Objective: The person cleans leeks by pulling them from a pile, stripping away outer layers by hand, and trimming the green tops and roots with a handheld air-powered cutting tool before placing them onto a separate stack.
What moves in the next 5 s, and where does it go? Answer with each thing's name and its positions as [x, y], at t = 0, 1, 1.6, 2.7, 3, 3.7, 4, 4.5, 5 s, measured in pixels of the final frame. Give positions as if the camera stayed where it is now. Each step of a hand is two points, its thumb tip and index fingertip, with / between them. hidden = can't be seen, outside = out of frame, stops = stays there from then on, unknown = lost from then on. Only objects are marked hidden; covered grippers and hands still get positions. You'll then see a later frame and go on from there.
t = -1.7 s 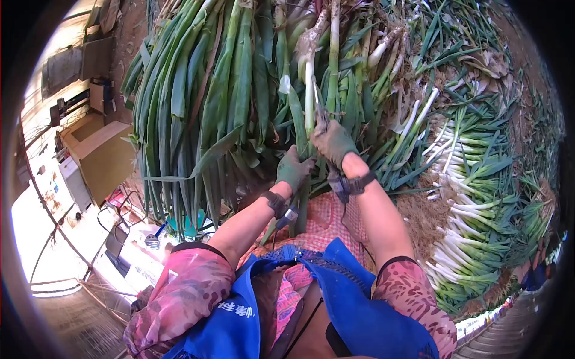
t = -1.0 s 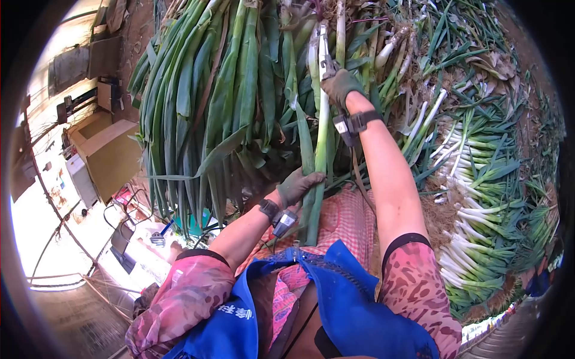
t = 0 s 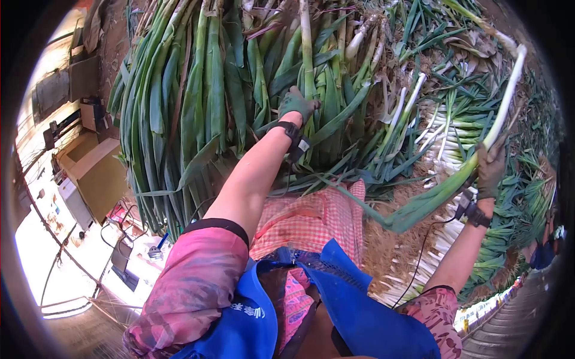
air-powered tool with metal nozzle: [500, 142] [295, 153] [286, 106] [481, 128] [401, 144] [293, 139] [285, 154] [290, 110] [299, 53]
leek: [309, 88] [275, 127] [267, 136] [457, 144] [384, 149] hidden hidden hidden hidden
leek: hidden hidden hidden hidden [220, 60] [250, 111] [266, 107] [278, 120] [286, 119]
left hand: [314, 102]/[295, 90] [288, 138]/[290, 137] [279, 151]/[287, 154] [208, 89]/[183, 80] [227, 79]/[216, 77] [262, 160]/[265, 158] [276, 145]/[277, 150] [292, 155]/[290, 148] [301, 163]/[302, 157]
right hand: [481, 144]/[494, 135] [295, 166]/[306, 165] [285, 124]/[291, 124] [463, 128]/[473, 122] [390, 156]/[399, 152] [286, 162]/[293, 151] [279, 173]/[292, 170] [283, 124]/[295, 124] [290, 77]/[289, 78]

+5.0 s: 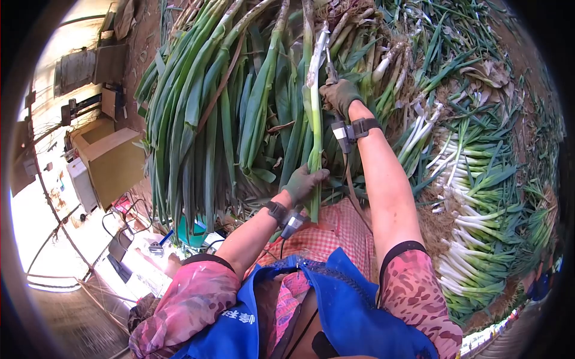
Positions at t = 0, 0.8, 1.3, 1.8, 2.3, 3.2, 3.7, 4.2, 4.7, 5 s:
air-powered tool with metal nozzle: [331, 72] [346, 92] [345, 113] [454, 164] [343, 165] [325, 60] [326, 102] [334, 132] [314, 154] [323, 113]
leek: [316, 130] [331, 157] [345, 160] [449, 183] hidden hidden hidden hidden hidden hidden
leek: [264, 79] [264, 79] [264, 79] [270, 78] [304, 101] [307, 100] [318, 104] stops
leek: hidden hidden hidden [216, 76] [216, 76] [216, 76] [216, 76] [283, 109] [298, 112] [306, 115]
left hand: [326, 172]/[326, 168] [338, 202]/[339, 194] [353, 211]/[357, 200] [273, 106]/[259, 92] [315, 130]/[301, 124] [312, 140]/[300, 136] [287, 115]/[272, 104] [297, 96]/[284, 92] [296, 95]/[293, 106] [294, 89]/[298, 107]
right hand: [320, 93]/[319, 94] [338, 106]/[343, 111] [334, 129]/[340, 126] [447, 171]/[457, 168] [338, 183]/[347, 178] [325, 92]/[321, 79] [313, 115]/[322, 116] [322, 147]/[332, 149] [305, 172]/[320, 171] [311, 127]/[322, 130]

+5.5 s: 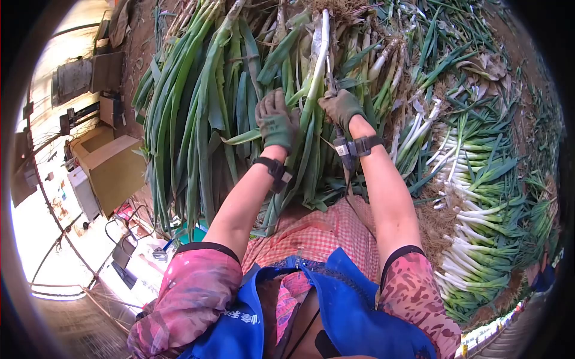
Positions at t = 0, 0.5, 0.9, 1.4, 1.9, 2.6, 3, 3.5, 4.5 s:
air-powered tool with metal nozzle: [331, 84] [334, 127] [331, 151] [340, 123] [343, 112] [346, 76] [319, 116] [343, 141] [380, 187]
leek: [315, 106] [315, 106] [315, 106] [321, 108] [315, 124] [286, 117] [302, 116] [464, 146] hidden
leek: [305, 117] [311, 117] [261, 119] [283, 120] [283, 120] [279, 112] [288, 116] [429, 133] hidden
left hand: [298, 105]/[282, 91] [317, 137]/[310, 130] [272, 132]/[265, 122] [324, 137]/[311, 121] [319, 143]/[320, 139] [276, 121]/[289, 131] [297, 129]/[286, 122] [413, 184]/[394, 140] [330, 148]/[326, 129]
right hand: [321, 99]/[325, 100] [322, 138]/[323, 138] [325, 161]/[328, 164] [338, 133]/[345, 137] [335, 130]/[340, 131] [329, 95]/[330, 94] [310, 123]/[304, 120] [456, 157]/[455, 149] [374, 198]/[379, 195]

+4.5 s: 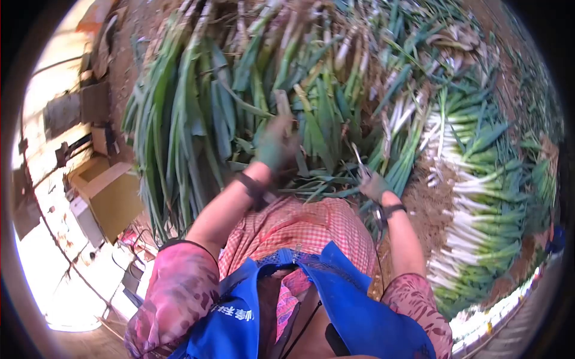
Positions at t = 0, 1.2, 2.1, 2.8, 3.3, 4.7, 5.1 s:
air-powered tool with metal nozzle: [363, 171] [267, 149] [272, 138] [276, 88] [307, 89] [272, 113] [315, 95]
leek: hidden [237, 101] [266, 131] [267, 128] [313, 121] [314, 97] [314, 97]
leek: hidden [220, 110] [220, 110] [220, 110] [232, 105] [264, 129] [291, 116]
left hand: [299, 136]/[293, 119] [251, 143]/[229, 118] [270, 140]/[264, 135] [272, 145]/[279, 148] [241, 123]/[226, 116] [252, 139]/[270, 146] [228, 110]/[204, 94]
right hand: [359, 182]/[364, 178] [255, 161]/[260, 164] [262, 154]/[274, 155] [263, 109]/[273, 107] [305, 102]/[307, 101] [259, 131]/[275, 133] [304, 108]/[317, 108]

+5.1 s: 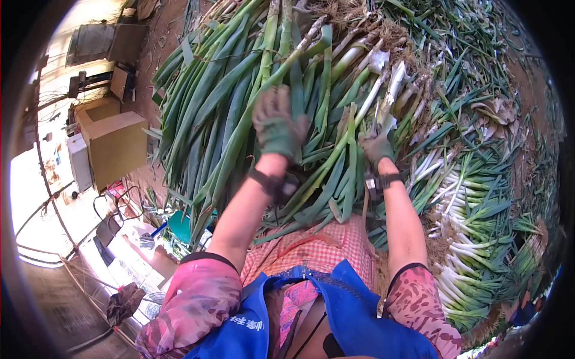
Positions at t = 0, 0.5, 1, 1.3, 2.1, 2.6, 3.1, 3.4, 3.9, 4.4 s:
air-powered tool with metal nozzle: [374, 127] [339, 170] [347, 148] [372, 108] [355, 155] [351, 158] [351, 162] [348, 163] [345, 165] [328, 187]
leek: [346, 139] [365, 109] [365, 109] hidden hidden hidden hidden hidden hidden hidden
leek: [249, 112] [322, 134] [329, 144] [338, 143] [345, 141] [345, 141] [345, 141] [345, 141] [345, 141] hidden
loose green leek leaf: hidden [302, 95] [302, 95] [302, 95] [300, 68] [310, 149] [413, 19] hidden hidden hidden
leek: hidden hidden hidden hidden [269, 82] [269, 82] [269, 82] [273, 68] [296, 115] [324, 153]
leek: hidden hidden hidden hidden [287, 70] [287, 70] [287, 70] [287, 70] [316, 103] [329, 125]
left hand: [301, 115]/[284, 89] [320, 134]/[312, 139] [326, 146]/[318, 144] [332, 152]/[322, 150] [308, 92]/[291, 79] [312, 181]/[307, 175] outside [289, 71]/[265, 41] [302, 139]/[284, 116] [311, 167]/[298, 152]
right hand: [360, 137]/[369, 140] [322, 184]/[331, 186] [330, 156]/[340, 163] [355, 111]/[356, 120] [346, 173]/[345, 171] [335, 172]/[347, 172] [340, 179]/[338, 175] [334, 178]/[348, 174] [333, 180]/[348, 179] [314, 203]/[327, 204]

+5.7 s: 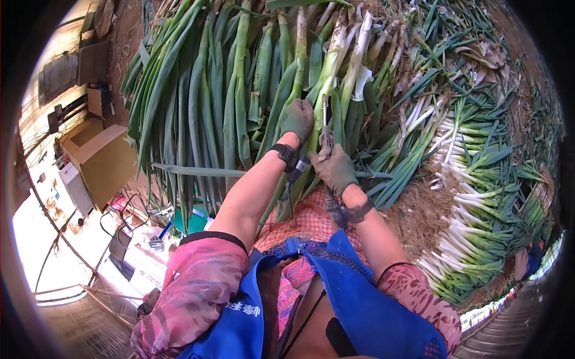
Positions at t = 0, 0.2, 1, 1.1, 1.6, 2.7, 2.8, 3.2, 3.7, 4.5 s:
air-powered tool with metal nozzle: [325, 140] [328, 138] [338, 102] [333, 118] [318, 145] [328, 85] [352, 100] [356, 99] [300, 117] [301, 64]
leek: [316, 117] [317, 117] [332, 108] [330, 111] [330, 111] hidden hidden hidden hidden hidden
leek: [295, 88] [295, 88] [295, 88] [296, 90] [295, 94] [308, 131] [319, 137] [309, 114] stops
leek: hidden hidden [277, 47] [277, 47] [277, 47] [277, 47] [277, 47] [284, 52] [269, 71] [259, 68]
left hand: [309, 100]/[305, 107] [306, 100]/[304, 107] [328, 122]/[311, 113] [312, 101]/[294, 93] [297, 108]/[283, 101] [319, 162]/[315, 137] [319, 173]/[315, 145] [304, 79]/[288, 75] [298, 110]/[296, 107] [299, 112]/[298, 108]
right hand: [313, 159]/[323, 155] [314, 155]/[328, 151] [327, 112]/[340, 109] [323, 129]/[338, 125] [313, 157]/[327, 151] [326, 98]/[338, 101] [340, 110]/[352, 112] [340, 112]/[354, 112] [295, 130]/[310, 125] [293, 75]/[302, 73]

